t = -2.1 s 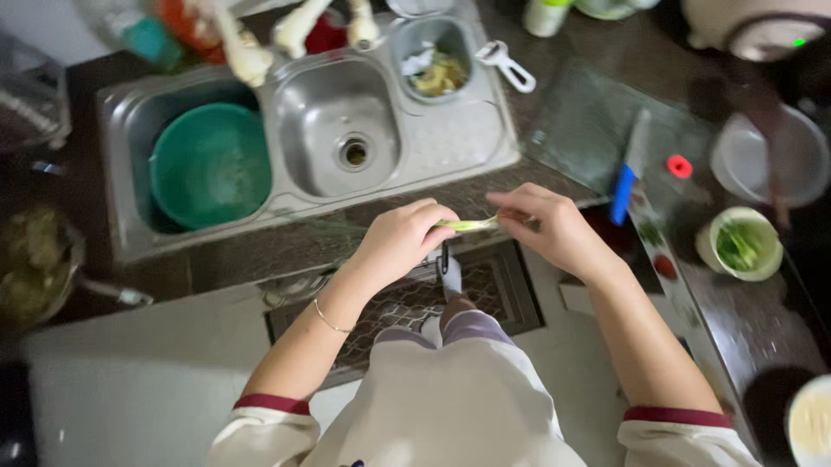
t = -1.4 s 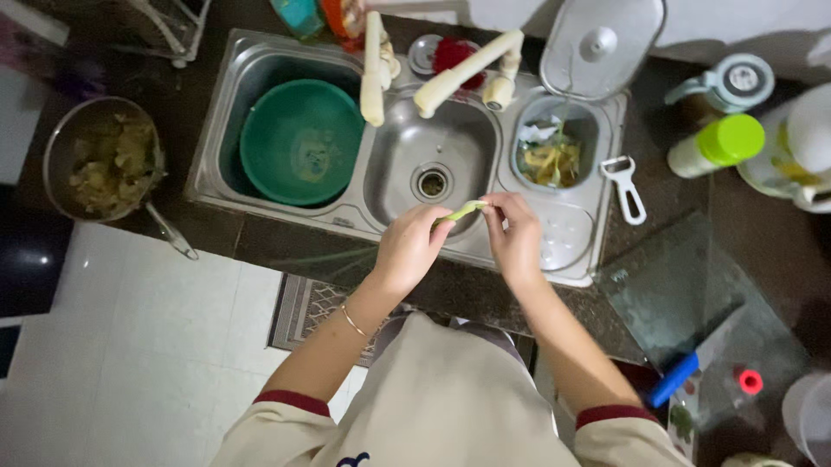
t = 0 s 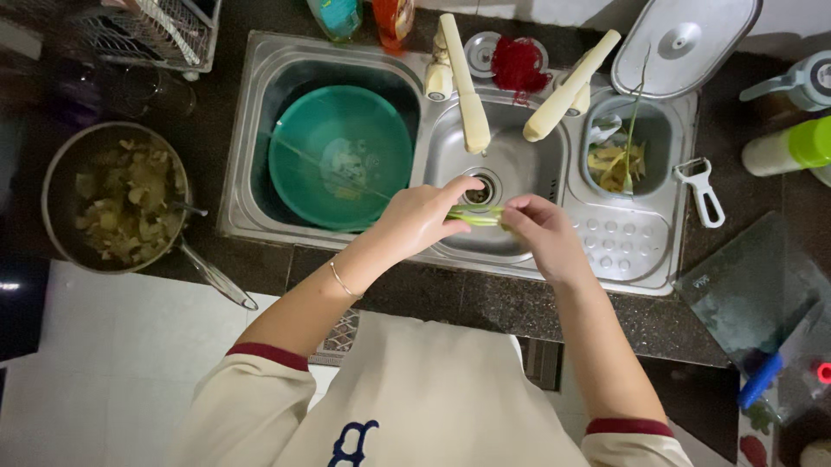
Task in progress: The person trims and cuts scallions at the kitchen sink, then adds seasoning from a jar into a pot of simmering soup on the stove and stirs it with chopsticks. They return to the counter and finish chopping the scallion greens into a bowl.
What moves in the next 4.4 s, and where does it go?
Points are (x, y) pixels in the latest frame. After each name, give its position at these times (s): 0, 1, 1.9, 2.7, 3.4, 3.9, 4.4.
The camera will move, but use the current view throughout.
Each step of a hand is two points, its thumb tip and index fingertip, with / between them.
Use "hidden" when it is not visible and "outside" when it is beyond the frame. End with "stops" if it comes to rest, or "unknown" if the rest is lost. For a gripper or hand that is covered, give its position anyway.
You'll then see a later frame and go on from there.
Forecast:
bunch of scallions: (422, 208) (390, 193) (436, 193) (446, 205) (424, 213) (410, 174) (408, 122)
thin scallion trimming: hidden hidden hidden hidden (483, 196) (589, 180) (724, 160)
left hand: (467, 228)/(477, 183) (435, 211)/(446, 179) (445, 201)/(452, 194) (453, 214)/(453, 213) (483, 219)/(475, 218) (432, 176)/(430, 171) (448, 85)/(424, 69)
right hand: (509, 213)/(504, 211) (476, 219)/(475, 202) (486, 219)/(479, 226) (487, 234)/(497, 235) (509, 213)/(514, 215) (606, 182)/(603, 166) (760, 156)/(772, 149)

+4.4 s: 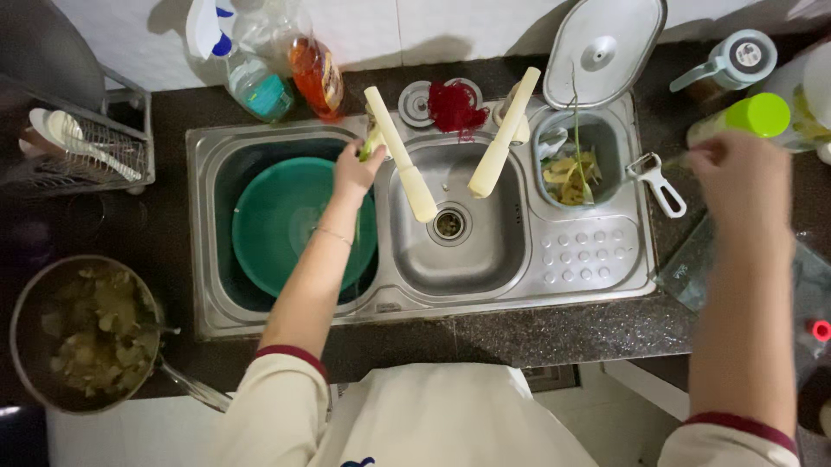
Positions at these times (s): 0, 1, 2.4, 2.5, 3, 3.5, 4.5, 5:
bunch of scallions: (360, 182) (388, 260) (457, 208) (468, 205) (418, 218) (387, 239) (384, 250) (449, 199)
thin scallion trimming: (656, 169) (566, 129) stops
left hand: (389, 140)/(364, 128) (419, 218)/(413, 242) (475, 192)/(471, 212) (478, 197)/(462, 215) (325, 240)/(331, 249) (314, 191)/(328, 180) (418, 215)/(430, 216) (452, 195)/(462, 201)
right hand: (688, 156)/(698, 147) (414, 194)/(403, 196) (505, 165)/(478, 164) (537, 163)/(512, 164) (525, 173)/(504, 175) (448, 155)/(431, 175) (427, 213)/(418, 208) (460, 187)/(450, 188)

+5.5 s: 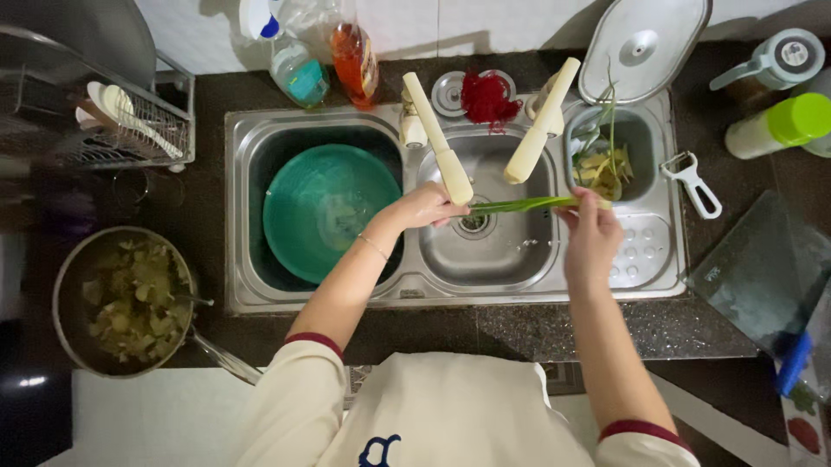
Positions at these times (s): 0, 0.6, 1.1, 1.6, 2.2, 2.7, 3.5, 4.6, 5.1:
bunch of scallions: (506, 206) (394, 210) (447, 207) (486, 200) (405, 210) (573, 191) (444, 213) (523, 221) (538, 245)
left hand: (467, 211)/(452, 217) (289, 212)/(300, 218) (474, 190)/(476, 192) (449, 210)/(454, 211) (339, 223)/(345, 223) (488, 190)/(496, 187) (403, 124)/(424, 134) (406, 120)/(429, 122) (455, 172)/(459, 169)
right hand: (590, 195)/(573, 191) (461, 188)/(453, 189) (497, 177)/(487, 177) (557, 183)/(544, 181) (495, 183)/(486, 184) (673, 184)/(665, 177) (461, 202)/(463, 188) (564, 218)/(567, 204) (549, 248)/(549, 233)

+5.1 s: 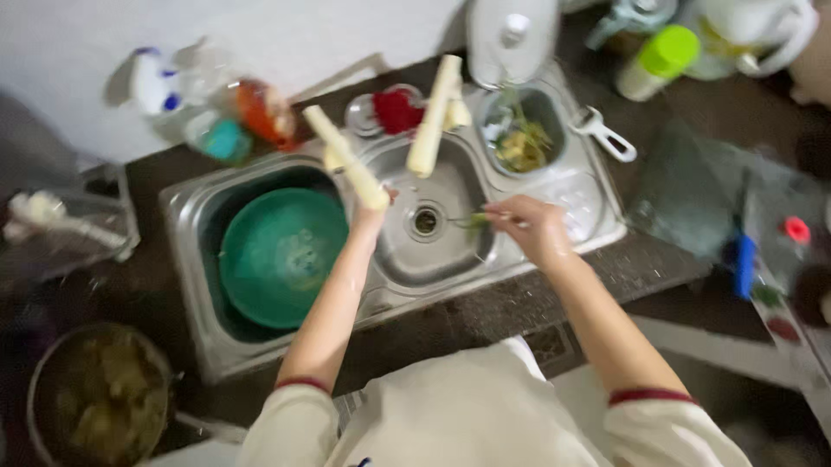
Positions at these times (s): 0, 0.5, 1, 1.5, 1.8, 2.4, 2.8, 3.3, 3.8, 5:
bunch of scallions: (475, 221) (420, 234) (613, 199) (655, 198) (708, 209) (710, 202) (687, 196) stops
jar of white seasoning: (647, 73) (647, 73) (647, 73) (647, 73) (647, 73) (647, 73) (647, 73) (606, 70) (775, 139) outside
lime green jar lid: (671, 49) (671, 49) (671, 49) (671, 49) (671, 49) (671, 49) (671, 49) (630, 42) (822, 118) outside
left hand: (391, 179)/(395, 176) (426, 252)/(430, 251) (604, 211)/(593, 207) (655, 216)/(663, 183) (719, 220)/(732, 203) (721, 210)/(728, 193) (649, 173)/(646, 154) (598, 82)/(547, 51) (702, 173)/(709, 123) outside
right hand: (492, 222)/(487, 208) (620, 253)/(582, 207) (606, 364)/(608, 349) (709, 465)/(701, 450) outside outside outside (816, 273)/(806, 258) (803, 279)/outside outside

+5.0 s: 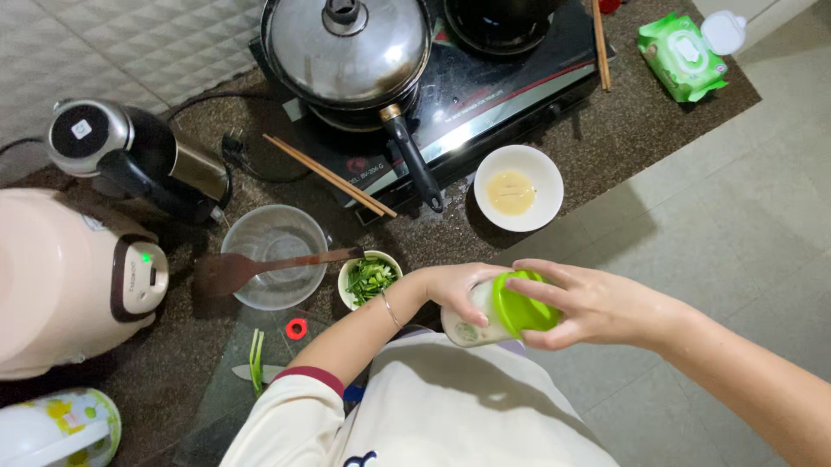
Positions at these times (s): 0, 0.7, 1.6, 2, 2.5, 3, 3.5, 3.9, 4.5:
jar of white seasoning: (480, 315) (455, 270) (514, 166) (543, 113) (538, 101) (509, 103) (458, 56) (466, 76) (557, 103)
lime green jar lid: (526, 304) (459, 247) (511, 153) (554, 107) (568, 60) (472, 96) (454, 62) stops
white bowl with yellow residue: (518, 188) (491, 195) (612, 139) (621, 78) stops
black and steel electric kettle: (140, 160) (140, 160) (140, 160) (140, 160) (140, 160) (140, 160) (140, 160) (91, 123) (98, 123)
left hand: (486, 329)/(524, 290) (458, 288)/(440, 245) (518, 196)/(483, 154) (548, 156)/(520, 108) (545, 148)/(514, 92) (520, 150)/(469, 101) (496, 84)/(413, 53) (143, 119)/(80, 141) (100, 135)/(75, 136)
right hand: (553, 327)/(522, 337) (523, 201)/(520, 201) (646, 152)/(637, 154) (587, 125)/(573, 79) (579, 94)/(567, 84) (481, 128)/(477, 87) (485, 146)/(442, 67) (469, 134)/(461, 54) (541, 141)/(547, 75)

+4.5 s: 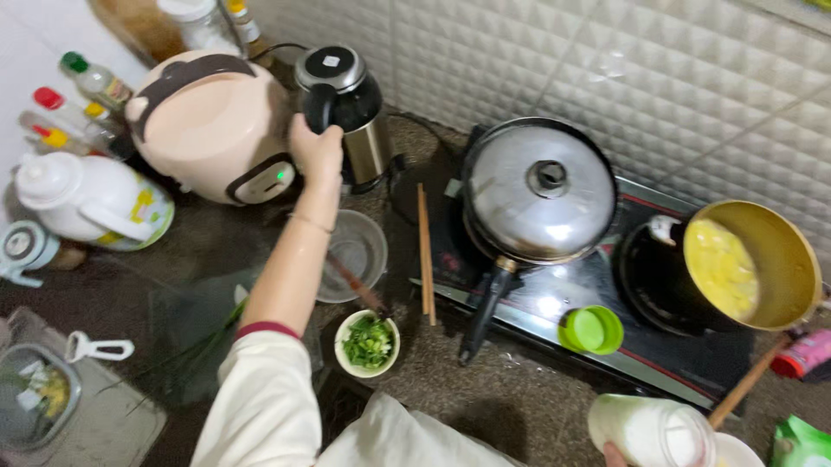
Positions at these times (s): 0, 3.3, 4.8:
jar of white seasoning: (649, 432) outside (514, 380)
black and steel electric kettle: (344, 110) (354, 126) (403, 175)
left hand: (335, 123)/(323, 111) (355, 142)/(334, 149) (527, 422)/(516, 348)
right hand: (606, 431)/(667, 396) (598, 453)/(680, 457) (627, 389)/(600, 385)

